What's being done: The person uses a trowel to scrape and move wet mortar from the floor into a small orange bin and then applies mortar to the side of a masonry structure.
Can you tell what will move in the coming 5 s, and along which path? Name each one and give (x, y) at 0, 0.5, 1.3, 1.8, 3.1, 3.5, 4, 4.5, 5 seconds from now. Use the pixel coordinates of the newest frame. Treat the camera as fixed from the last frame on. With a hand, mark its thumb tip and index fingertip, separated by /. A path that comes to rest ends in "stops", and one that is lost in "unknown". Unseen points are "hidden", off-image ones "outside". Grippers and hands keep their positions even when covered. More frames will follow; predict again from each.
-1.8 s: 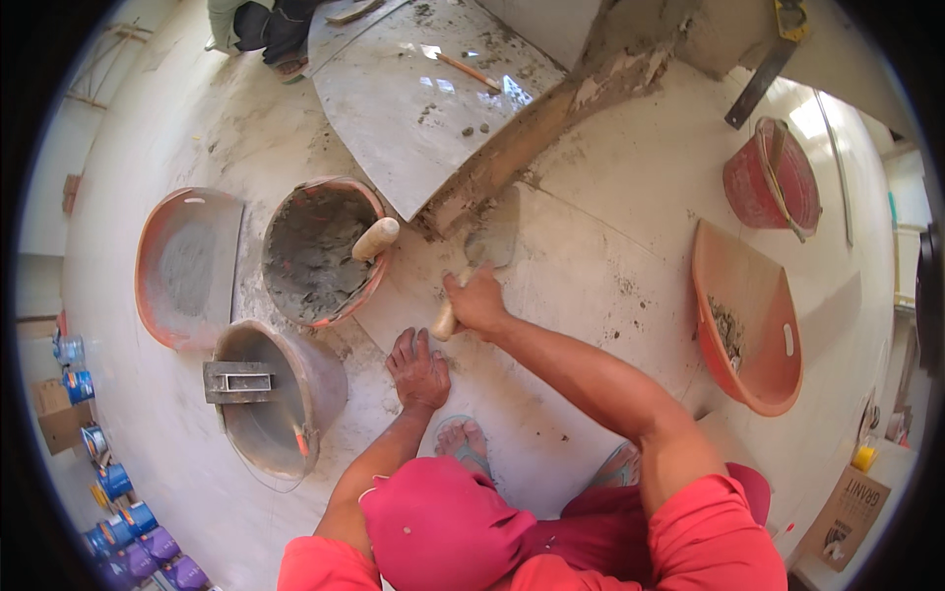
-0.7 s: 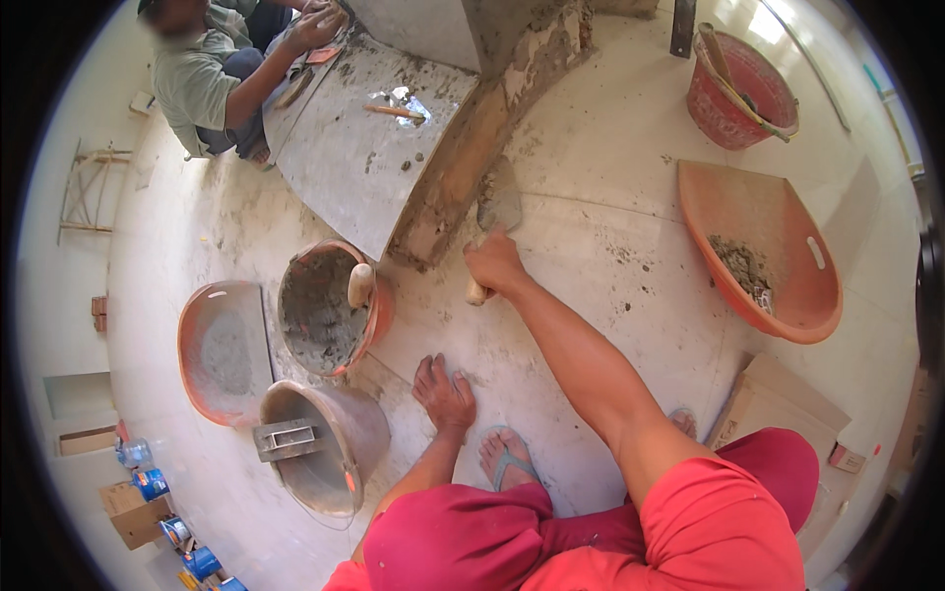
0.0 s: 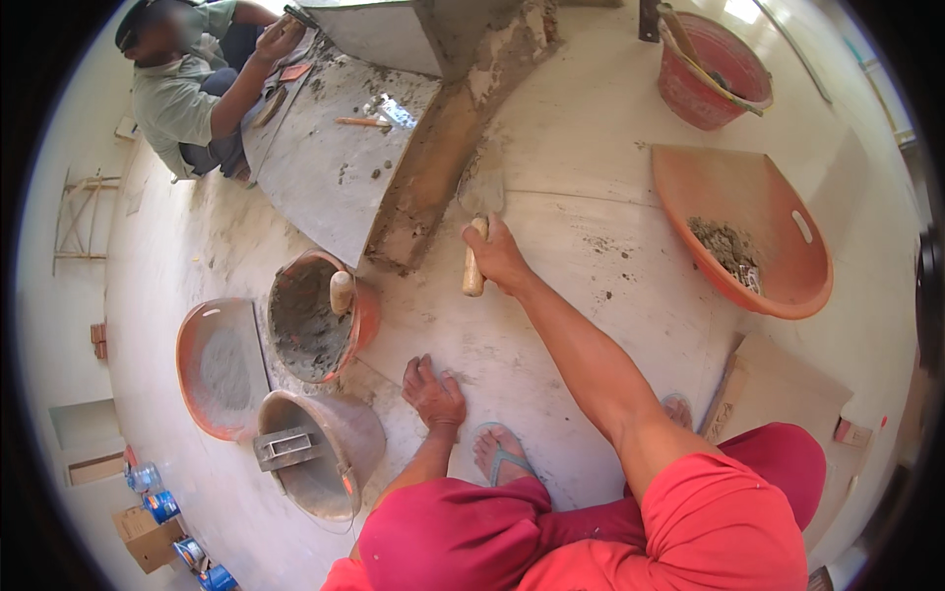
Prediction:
pointed steel trowel with wooden handle: (480, 207) (645, 207) (716, 260) (682, 284) (477, 223) (473, 214) (554, 173) (599, 201) (523, 293)
right hand: (465, 227)/(479, 222) (625, 233)/(620, 229) (711, 311)/(725, 283) (667, 311)/(678, 301) (459, 249)/(469, 242) (445, 231)/(453, 229) (549, 187)/(546, 191) (585, 217)/(582, 222) (552, 325)/(565, 315)

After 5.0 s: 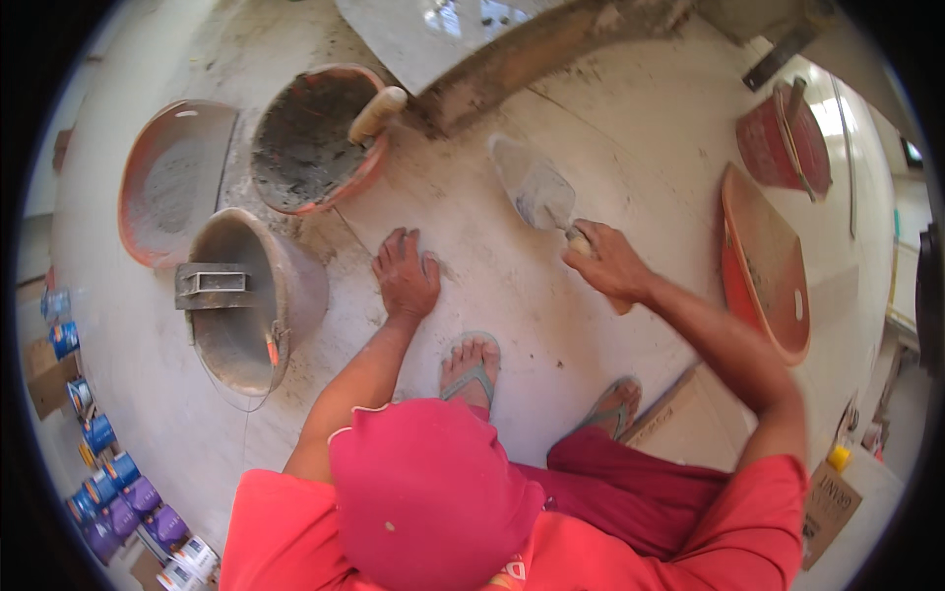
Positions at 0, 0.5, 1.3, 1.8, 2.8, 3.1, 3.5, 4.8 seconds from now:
pointed steel trowel with wooden handle: (552, 211) (596, 369) (554, 269) (548, 265) (518, 244) (529, 205) (531, 180) (624, 118)
right hand: (567, 255)/(580, 253) (634, 369)/(634, 356) (596, 278)/(601, 268) (587, 276)/(588, 265) (549, 256)/(562, 249) (546, 223)/(557, 221) (541, 199)/(555, 202) (625, 129)/(633, 144)

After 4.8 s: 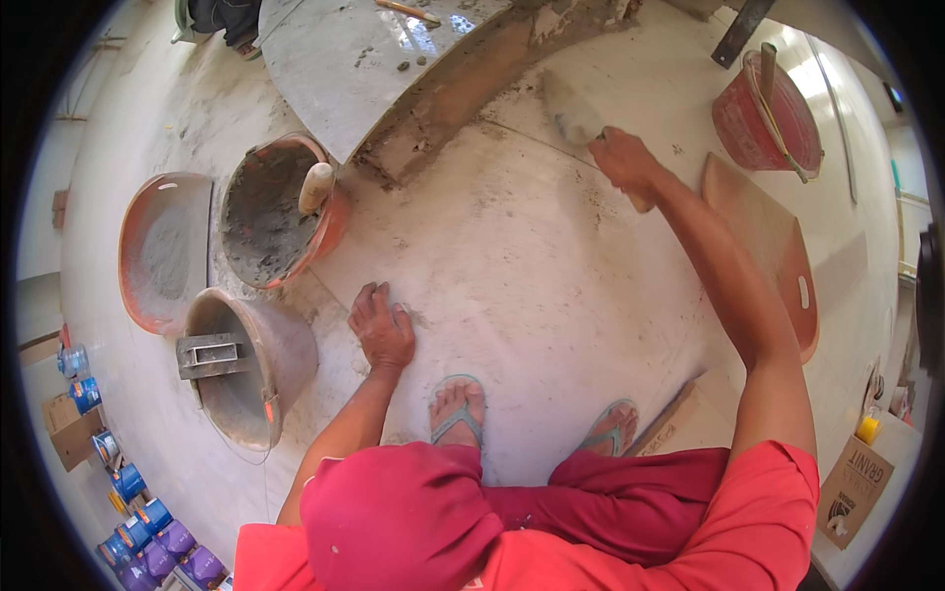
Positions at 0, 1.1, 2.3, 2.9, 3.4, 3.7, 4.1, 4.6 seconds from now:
pointed steel trowel with wooden handle: (585, 130) (559, 112) (621, 88) (596, 84) (585, 95) (591, 94) (557, 113) (547, 125)
right hand: (587, 143)/(599, 156) (583, 141)/(585, 143) (620, 115)/(629, 110) (591, 88)/(593, 103) (583, 104)/(583, 123) (586, 101)/(586, 118) (557, 131)/(561, 148) (544, 147)/(547, 161)

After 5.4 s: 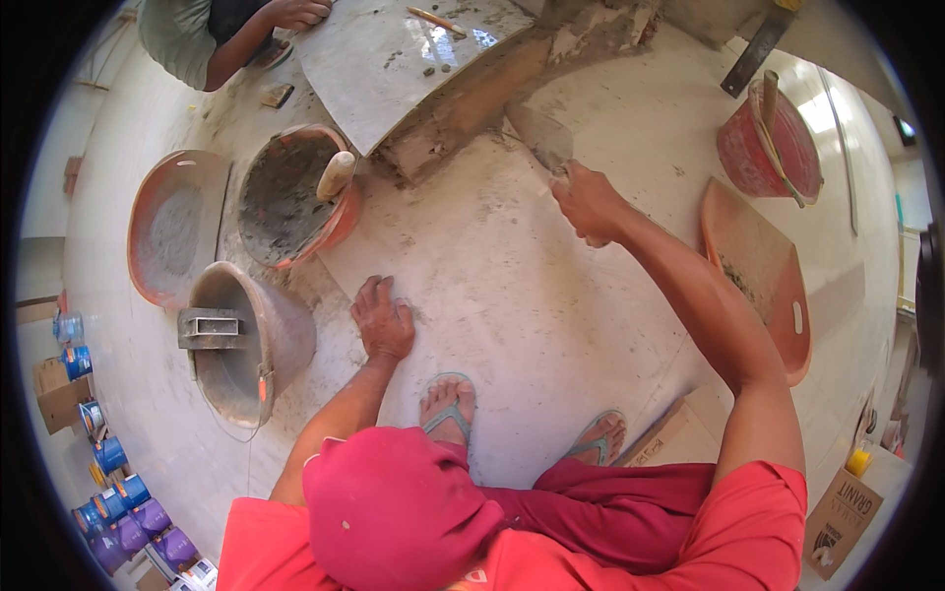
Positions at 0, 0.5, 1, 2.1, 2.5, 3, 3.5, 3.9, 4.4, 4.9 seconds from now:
pointed steel trowel with wooden handle: (554, 154) (483, 222) (504, 189) (519, 167) (513, 177) (492, 199) (489, 247) (514, 220) (526, 170) (535, 162)
right hand: (551, 188)/(567, 187) (514, 240)/(526, 231) (533, 186)/(550, 193) (538, 169)/(553, 166) (536, 175)/(552, 174) (529, 184)/(542, 180) (521, 240)/(543, 238) (546, 217)/(565, 218) (552, 166)/(568, 167) (557, 159)/(571, 162)

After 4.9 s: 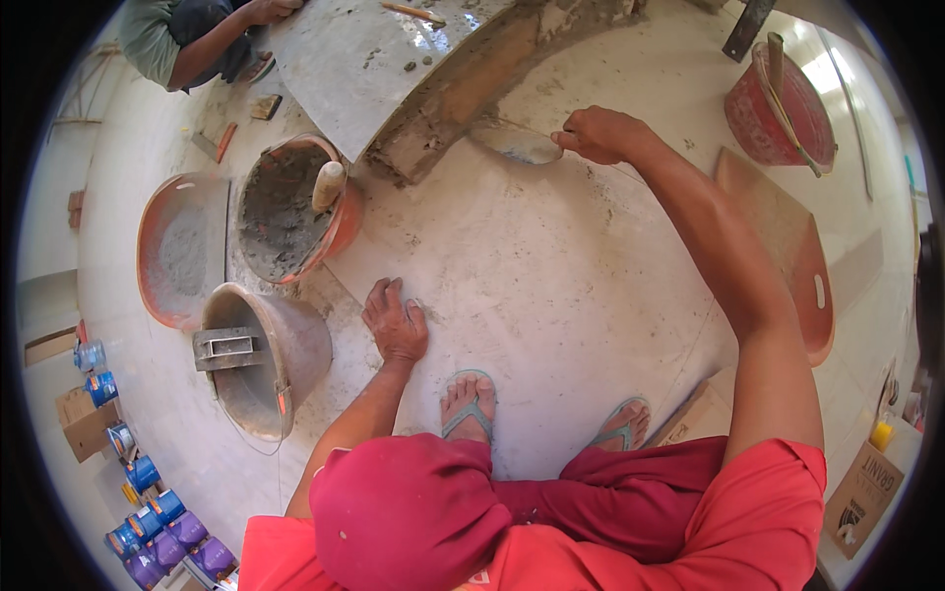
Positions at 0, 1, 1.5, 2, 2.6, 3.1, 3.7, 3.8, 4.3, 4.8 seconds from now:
pointed steel trowel with wooden handle: (534, 146) (544, 170) (650, 101) (716, 153) (699, 155) (618, 123) (657, 100) (636, 95) (548, 133) (543, 136)
right hand: (557, 141)/(572, 143) (572, 162)/(587, 155) (662, 123)/(665, 130) (714, 178)/(718, 180) (686, 190)/(691, 191) (619, 155)/(625, 153) (646, 116)/(659, 114) (635, 113)/(648, 111) (564, 162)/(575, 155) (552, 167)/(566, 160)

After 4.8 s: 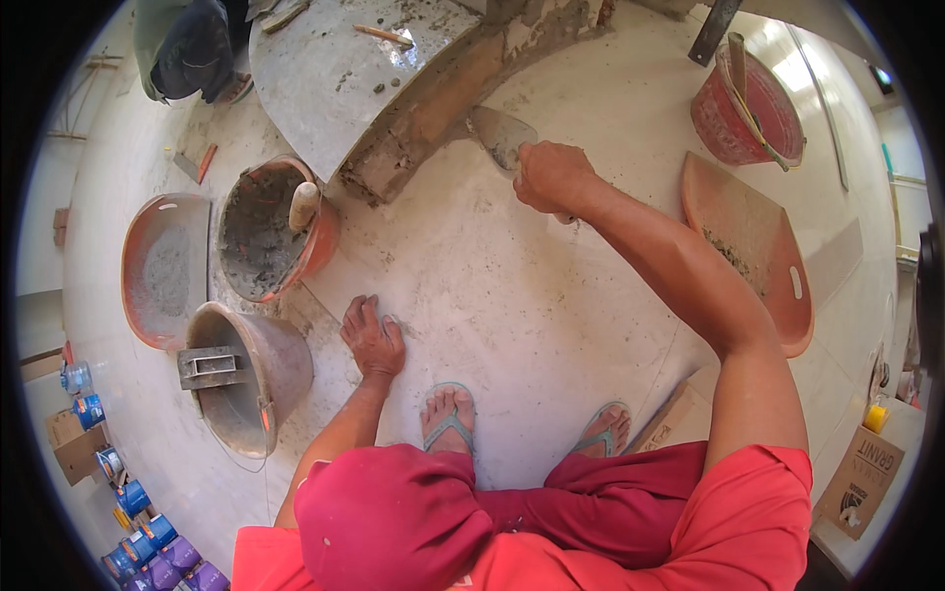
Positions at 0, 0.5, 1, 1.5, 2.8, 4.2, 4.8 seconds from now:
pointed steel trowel with wooden handle: (514, 151) (513, 153) (523, 178) (473, 164) (531, 138) (562, 180) (523, 132)
right hand: (523, 180)/(537, 173) (525, 183)/(542, 176) (505, 207)/(524, 221) (440, 191)/(456, 211) (511, 157)/(520, 164) (580, 212)/(589, 192) (504, 151)/(528, 147)

